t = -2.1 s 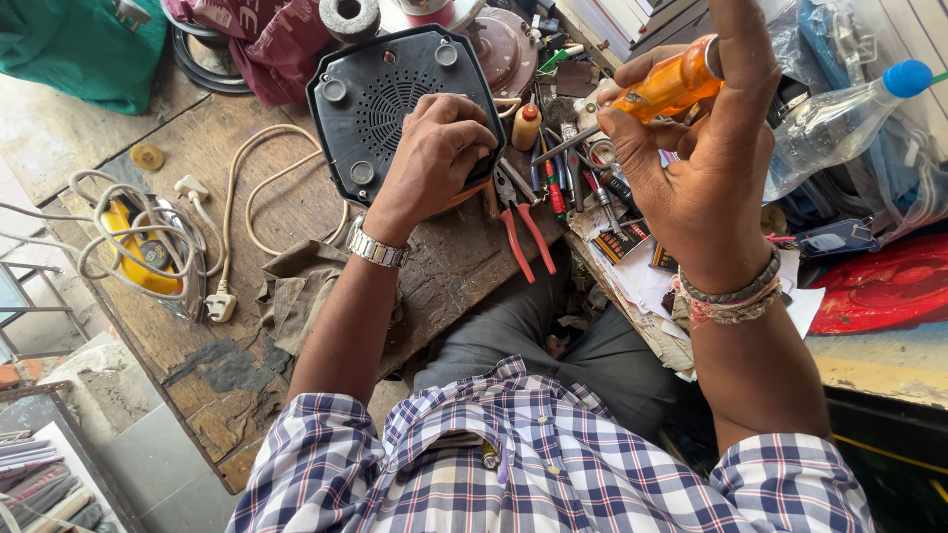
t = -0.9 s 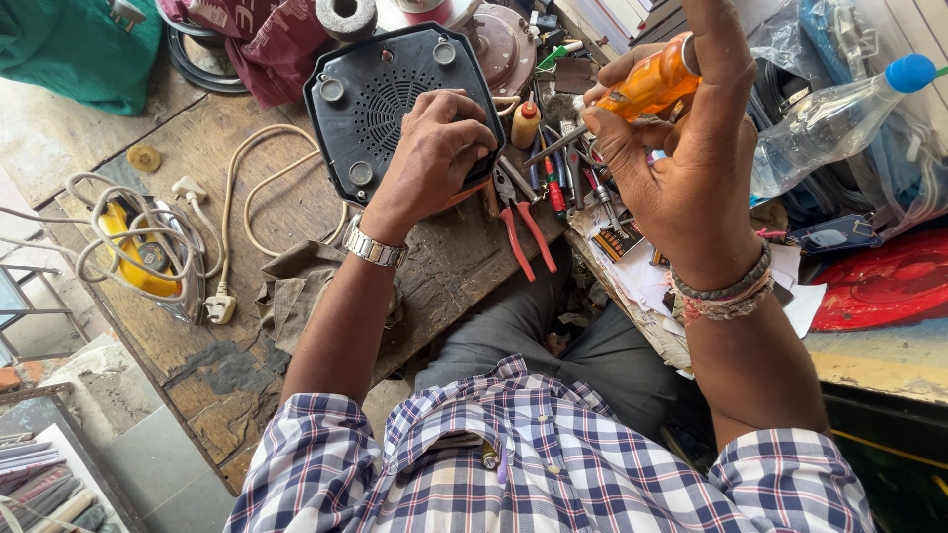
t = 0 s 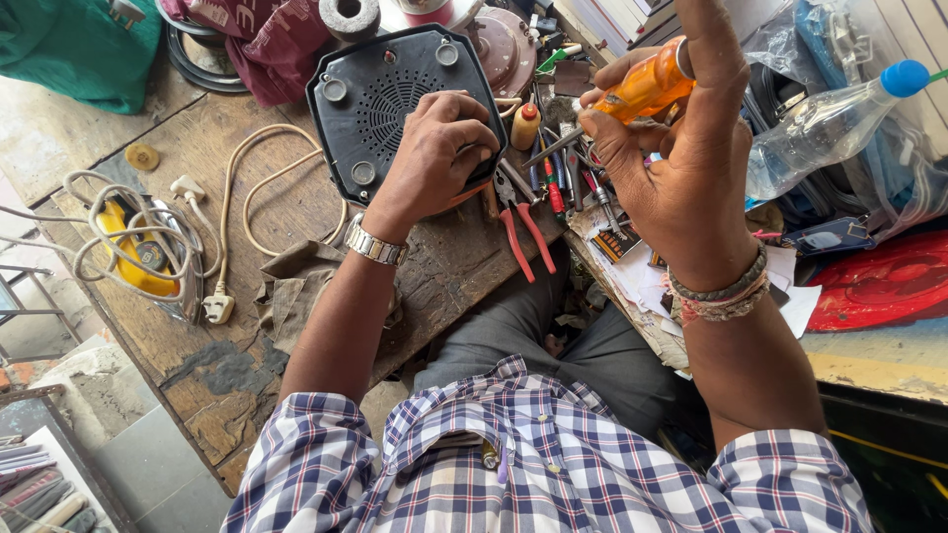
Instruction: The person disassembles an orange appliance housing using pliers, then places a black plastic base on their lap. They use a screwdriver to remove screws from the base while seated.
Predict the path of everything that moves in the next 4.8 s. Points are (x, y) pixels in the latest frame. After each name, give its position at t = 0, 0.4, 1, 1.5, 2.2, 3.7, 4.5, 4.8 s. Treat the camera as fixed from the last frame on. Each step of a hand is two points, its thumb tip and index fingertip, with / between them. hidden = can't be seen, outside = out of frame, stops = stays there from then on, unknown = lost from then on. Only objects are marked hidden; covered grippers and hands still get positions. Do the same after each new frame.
orange-handled screwdriver: (628, 98) (630, 97) (635, 97) (611, 140) (603, 138) (651, 164) (645, 153) (645, 151)
appliance housing with black vented plastic base: (403, 114) (404, 112) (404, 113) (406, 131) (414, 145) (403, 129) stops
left hand: (487, 156)/(493, 147) (486, 156)/(493, 145) (489, 140)/(489, 135) (472, 151)/(472, 150) (500, 185)/(499, 174) (486, 171)/(487, 160) (479, 175)/(490, 154) (477, 176)/(486, 158)
right hand: (585, 110)/(686, 17) (588, 110)/(688, 19) (591, 110)/(699, 20) (579, 142)/(663, 51) (576, 150)/(643, 76) (616, 167)/(706, 95) (609, 159)/(698, 82) (611, 159)/(696, 80)

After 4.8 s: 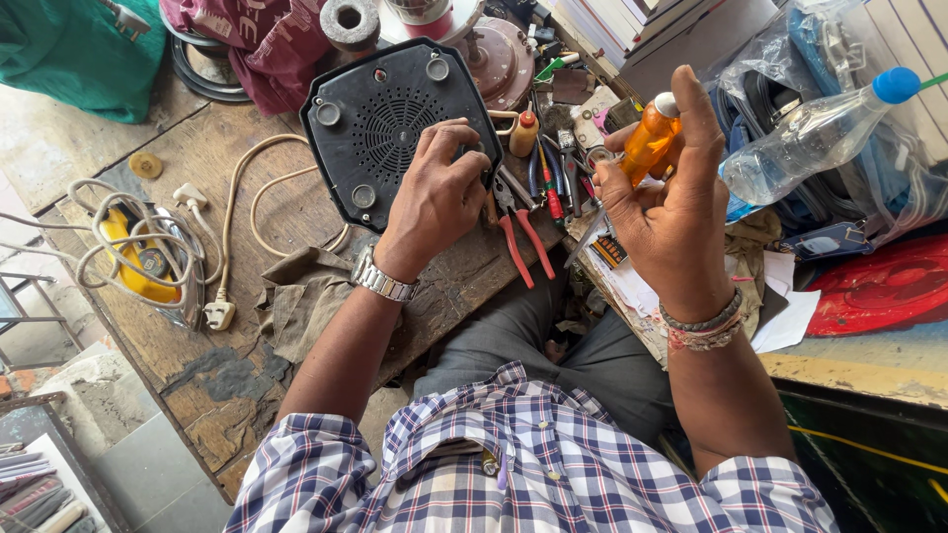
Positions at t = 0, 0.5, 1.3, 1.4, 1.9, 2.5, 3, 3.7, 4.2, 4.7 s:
orange-handled screwdriver: (637, 157) (633, 157) (635, 132) (636, 133) (643, 123) (539, 41) (523, 49) (499, 79) (530, 43) (537, 44)
right hand: (604, 165)/(685, 88) (601, 166)/(680, 94) (582, 151)/(715, 54) (580, 151)/(713, 55) (587, 135)/(728, 47) (500, 55)/outside (483, 59)/outside (467, 107)/outside (487, 91)/outside (517, 59)/outside

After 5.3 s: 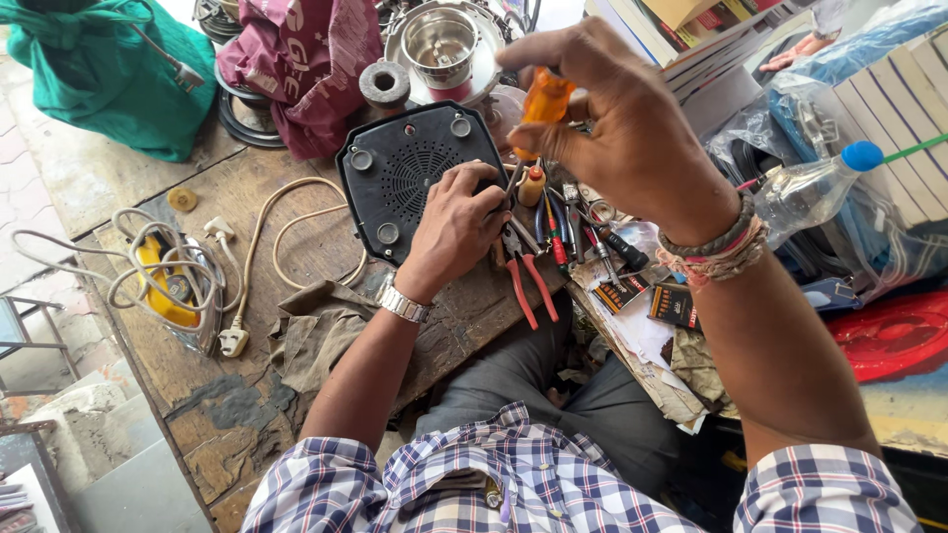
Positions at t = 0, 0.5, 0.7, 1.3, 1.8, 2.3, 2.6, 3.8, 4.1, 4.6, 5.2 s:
orange-handled screwdriver: (541, 113) (528, 103) (522, 111) (530, 103) (549, 101) (549, 101) (546, 101) (553, 100) (560, 97) (544, 106) (523, 106)
left hand: (508, 217)/(501, 204) (502, 219)/(497, 204) (502, 221)/(498, 205) (508, 228)/(502, 207) (503, 250)/(505, 201) (500, 247)/(508, 195) (497, 248)/(505, 198) (500, 242)/(510, 192) (502, 243)/(511, 194) (503, 243)/(509, 195) (495, 243)/(502, 194)
right hand: (523, 134)/(510, 65) (495, 118)/(501, 36) (503, 128)/(488, 45) (504, 119)/(498, 44) (523, 122)/(530, 36) (516, 133)/(532, 44) (510, 131)/(528, 46) (527, 117)/(530, 50) (532, 121)/(552, 42) (530, 131)/(509, 63) (508, 119)/(528, 70)

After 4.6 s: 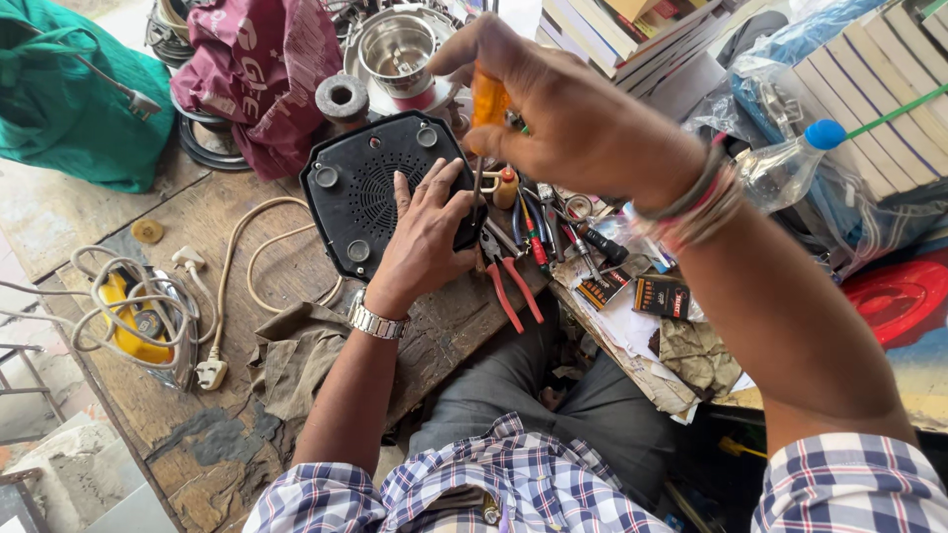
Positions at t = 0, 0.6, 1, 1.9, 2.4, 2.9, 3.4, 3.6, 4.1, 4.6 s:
orange-handled screwdriver: (487, 113) (464, 115) (469, 112) (503, 102) hidden hidden hidden (451, 119) (441, 114) hidden
left hand: (472, 253)/(473, 204) (464, 253)/(466, 203) (465, 254)/(467, 203) (472, 254)/(477, 191) (472, 252)/(477, 188) (467, 253)/(470, 183) stops
right hand: (477, 139)/(444, 71) (452, 129)/(464, 77) (458, 125)/(459, 103) (464, 57)/(454, 59) (474, 15)/(448, 30) (467, 6)/(441, 14) (483, 3)/(454, 14) (440, 41)/(411, 72) (436, 28)/(420, 60) (440, 31)/(425, 47)

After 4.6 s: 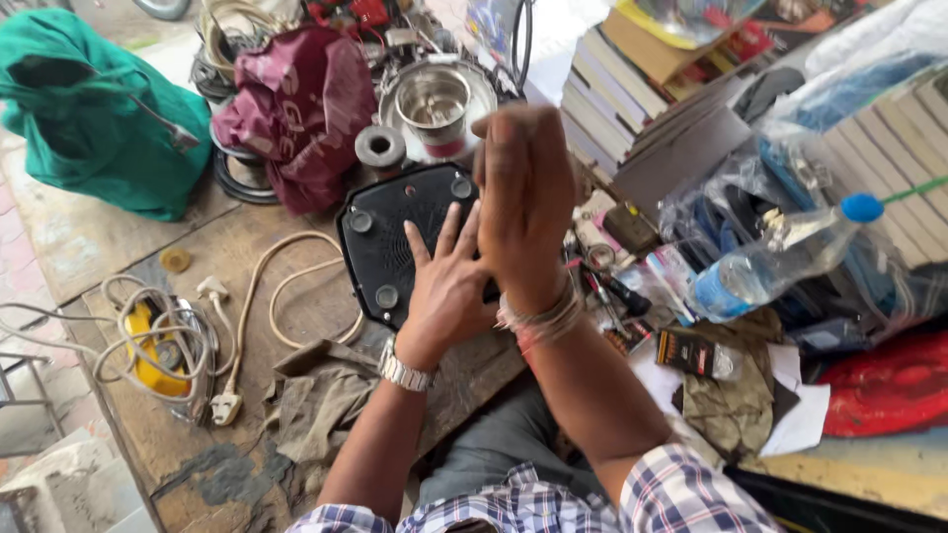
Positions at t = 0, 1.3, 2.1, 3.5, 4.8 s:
right hand: (513, 121)/(494, 131) (536, 147)/(509, 194) (537, 160)/(513, 163) (524, 156)/(496, 180) (559, 144)/(513, 173)

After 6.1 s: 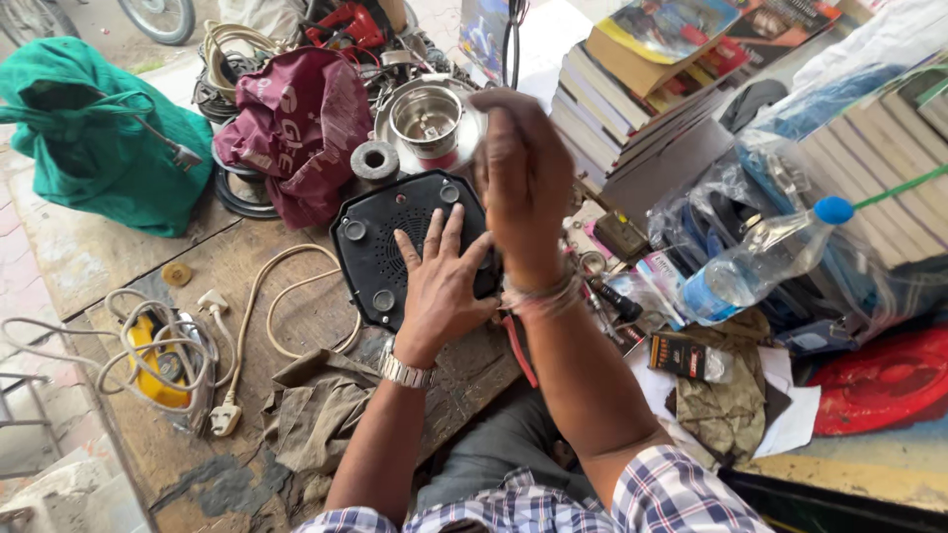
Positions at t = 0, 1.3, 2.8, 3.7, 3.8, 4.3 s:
orange-handled screwdriver: hidden hidden (587, 231) (536, 220) (534, 219) (522, 224)
appliance housing with black vented plastic base: (415, 249) (412, 248) (442, 271) (412, 264) stops
left hand: (492, 306)/(490, 229) (494, 303)/(490, 231) (522, 336)/(493, 309) (487, 306)/(493, 260) stops
right hand: (504, 125)/(480, 125) (497, 141)/(474, 137) (546, 238)/(607, 180) (502, 228)/(541, 172) (502, 229)/(541, 173) (492, 235)/(520, 174)

